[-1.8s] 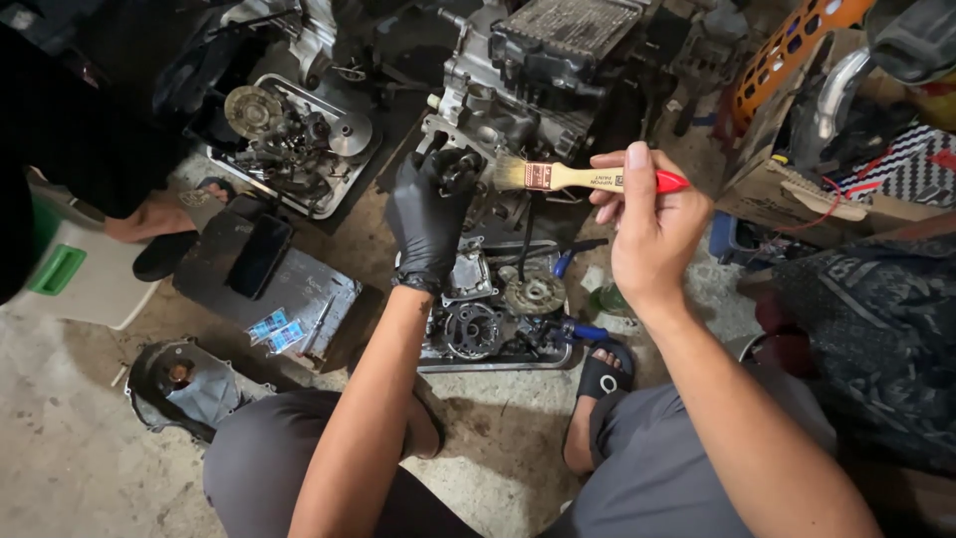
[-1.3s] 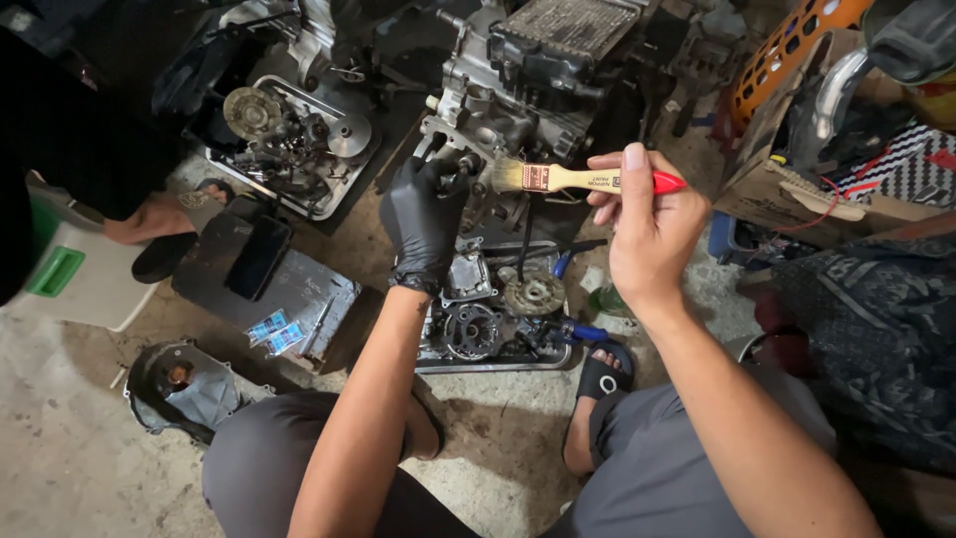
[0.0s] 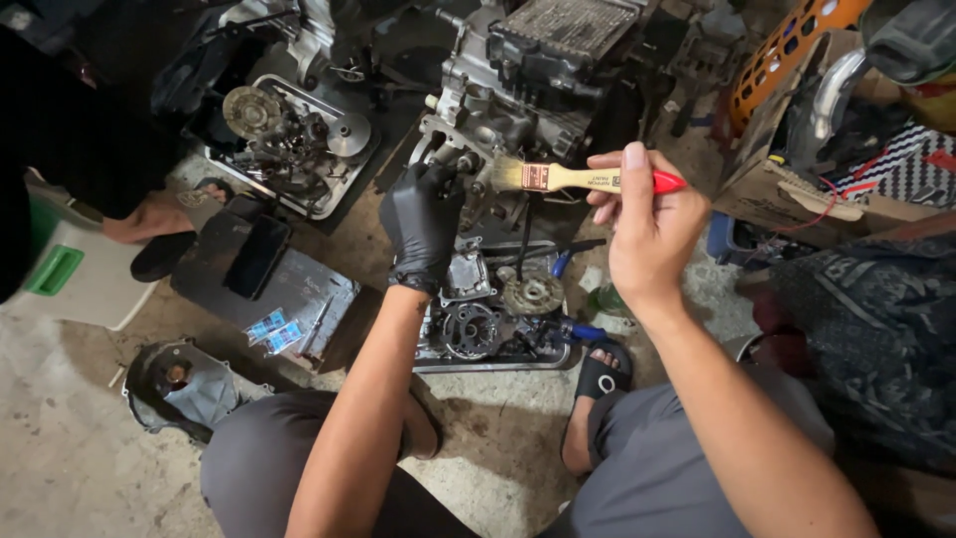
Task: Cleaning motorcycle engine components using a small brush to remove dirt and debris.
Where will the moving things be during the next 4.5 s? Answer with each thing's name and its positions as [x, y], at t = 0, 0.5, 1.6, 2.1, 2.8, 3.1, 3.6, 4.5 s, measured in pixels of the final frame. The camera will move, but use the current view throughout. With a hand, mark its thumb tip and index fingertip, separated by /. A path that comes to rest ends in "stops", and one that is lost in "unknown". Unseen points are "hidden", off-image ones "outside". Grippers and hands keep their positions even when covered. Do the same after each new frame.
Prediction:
small wooden paintbrush with red tip: [586, 179] [586, 178] [584, 181] [563, 156] [465, 223] [483, 199] [456, 222] [465, 133]
left hand: [463, 182]/[457, 179] [462, 182]/[455, 178] [461, 182]/[456, 175] [469, 233]/[460, 232] [436, 214]/[437, 198] [440, 239]/[439, 204] [426, 224]/[440, 208] [429, 228]/[441, 201]
right hand: [633, 147]/[590, 165] [636, 148]/[590, 164] [632, 149]/[588, 166] [585, 164]/[571, 142] [457, 260]/[455, 237] [474, 233]/[476, 204] [451, 258]/[455, 231] [458, 127]/[472, 120]

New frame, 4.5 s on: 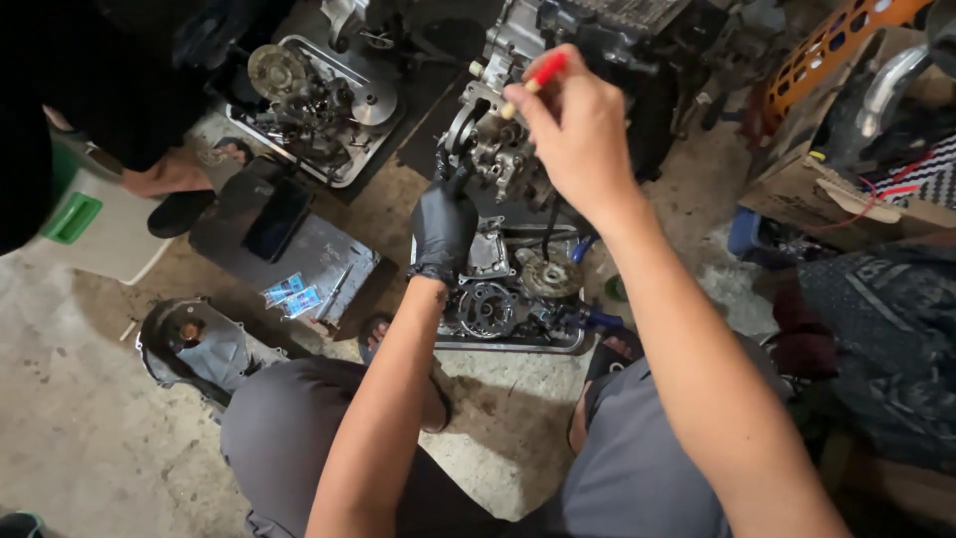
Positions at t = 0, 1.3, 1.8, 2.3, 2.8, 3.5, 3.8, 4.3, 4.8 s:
small wooden paintbrush with red tip: [518, 96] [466, 221] [476, 229] [492, 230] [481, 227] [478, 225] [480, 224] [487, 202] [567, 118]
left hand: [457, 198]/[471, 172] [433, 156]/[426, 169] [450, 242]/[438, 231] [459, 248]/[444, 238] [465, 242]/[452, 237] [462, 249]/[448, 244] [456, 250]/[438, 244] stops
right hand: [511, 89]/[527, 82] [462, 255]/[460, 225] [468, 248]/[468, 225] [489, 257]/[483, 237] [478, 254]/[469, 233] [475, 255]/[464, 232] [478, 254]/[467, 231] [486, 230]/[481, 216] [573, 102]/[565, 117]

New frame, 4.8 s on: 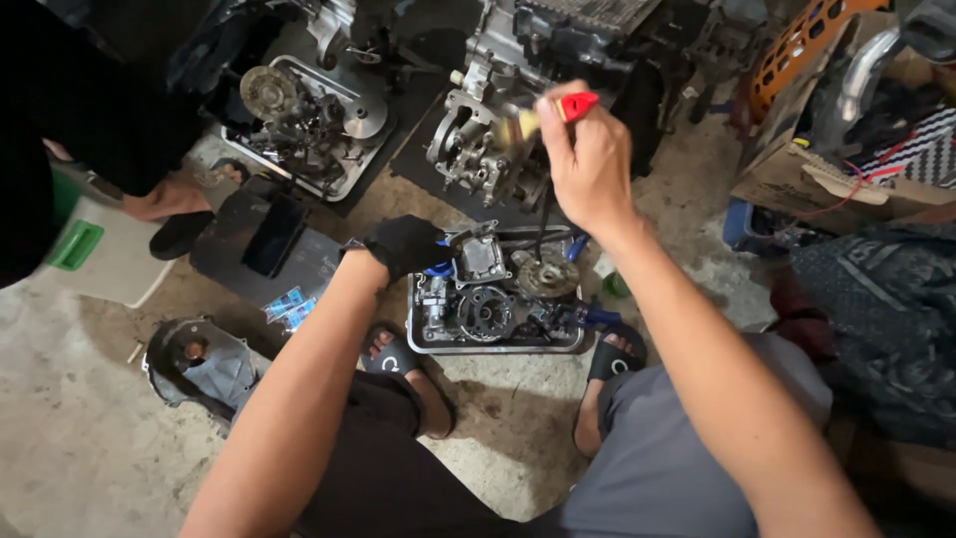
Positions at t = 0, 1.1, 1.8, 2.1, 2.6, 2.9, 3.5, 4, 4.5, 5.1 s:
small wooden paintbrush with red tip: [539, 118] [508, 136] [526, 122] [514, 123] [502, 132] [509, 130] [569, 167] [533, 228] [534, 227] [520, 245]
left hand: [451, 253]/[434, 251] [448, 252]/[435, 248] [451, 252]/[434, 251] [447, 250]/[436, 247] [447, 252]/[438, 252] [448, 252]/[439, 250] [459, 254]/[445, 249] [481, 259]/[455, 261] [476, 274]/[447, 272] [432, 240]/[430, 237]
right hand: [543, 102]/[539, 118] [495, 127]/[507, 132] [530, 97]/[524, 120] [507, 104]/[518, 126] [472, 129]/[505, 140] [499, 110]/[506, 119] [584, 166]/[572, 169] [558, 217]/[538, 225] [549, 220]/[533, 222] [534, 229]/[515, 250]

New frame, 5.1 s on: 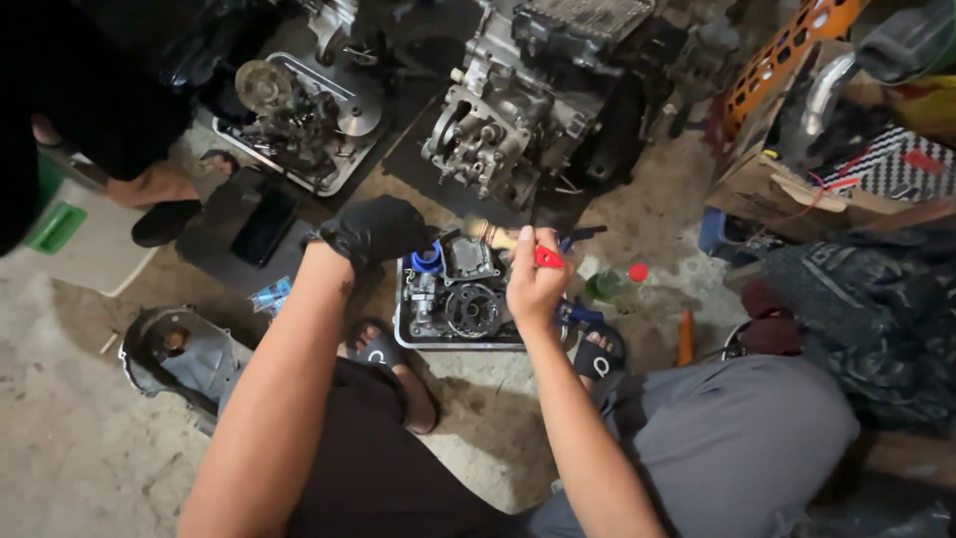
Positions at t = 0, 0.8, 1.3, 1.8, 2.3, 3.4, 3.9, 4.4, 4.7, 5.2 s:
small wooden paintbrush with red tip: [514, 244] [470, 229] [448, 230] [452, 215] [457, 236] [489, 238] [538, 235] [522, 233] [551, 216] [518, 257]
left hand: [424, 244]/[422, 241] [428, 247]/[421, 245] [427, 247]/[424, 242] [418, 253]/[423, 237] [434, 245]/[424, 241] [426, 252]/[416, 255] [433, 258]/[422, 252] [440, 259]/[432, 256] [443, 257]/[431, 255] [444, 251]/[431, 243]
right hand: [527, 229]/[509, 249] [457, 238]/[454, 223] [435, 250]/[439, 239] [442, 246]/[440, 215] [432, 256]/[443, 256] [523, 232]/[493, 236] [552, 232]/[525, 227] [529, 221]/[504, 236] [555, 222]/[532, 215] [521, 194]/[516, 210]

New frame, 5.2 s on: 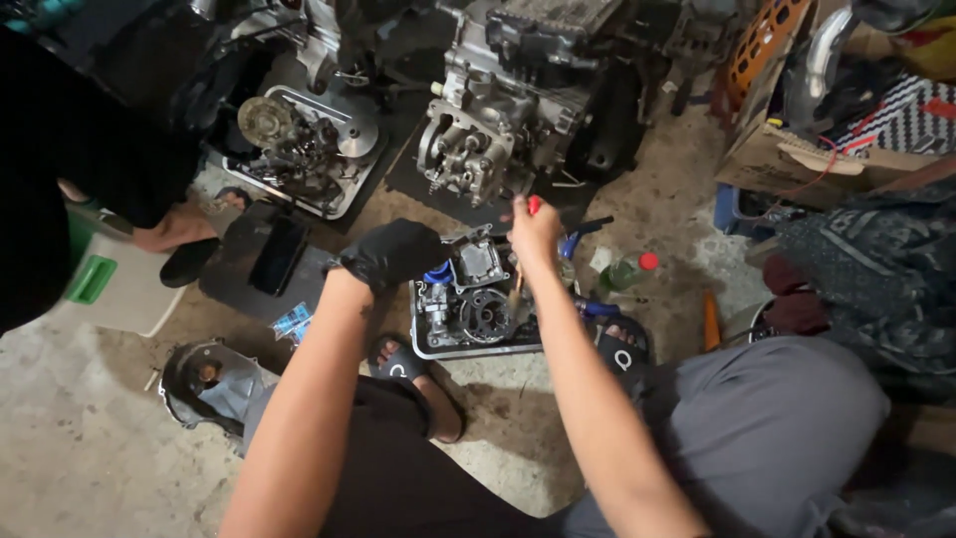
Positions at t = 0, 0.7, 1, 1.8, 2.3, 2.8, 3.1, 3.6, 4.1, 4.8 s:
small wooden paintbrush with red tip: [521, 262] [515, 251] [537, 232] [556, 207] [559, 193] [560, 199] [539, 187] [528, 212] [554, 203] [538, 203]
right hand: [518, 198]/[514, 214] [507, 202]/[507, 205] [556, 186]/[533, 202] [595, 191]/[563, 197] [594, 187]/[568, 188] [601, 189]/[569, 191] [537, 199]/[539, 181] [535, 207]/[527, 205] [587, 186]/[557, 194] [542, 204]/[536, 195]

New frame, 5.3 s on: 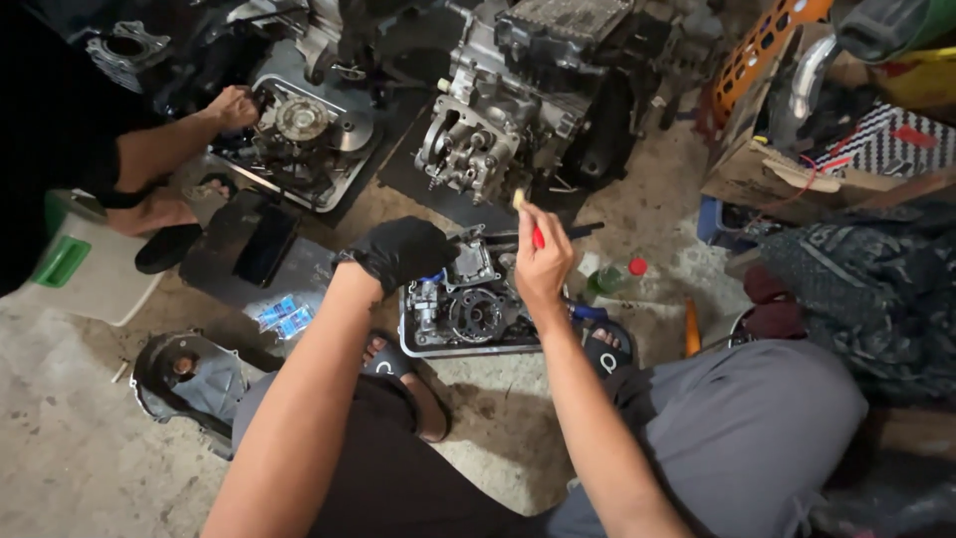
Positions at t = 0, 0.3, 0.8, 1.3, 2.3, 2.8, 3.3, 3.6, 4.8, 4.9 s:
small wooden paintbrush with red tip: [524, 209] [527, 205] [541, 205] [544, 206] [589, 184] [601, 138] [589, 122] [586, 164] [569, 175] [555, 197]
right hand: [520, 212]/[519, 205] [518, 216]/[520, 206] [539, 209]/[536, 202] [551, 207]/[541, 201] [620, 185]/[595, 182] [635, 126]/[606, 136] [600, 105]/[589, 123] [612, 147]/[586, 167] [588, 178]/[568, 177] [578, 183]/[552, 193]

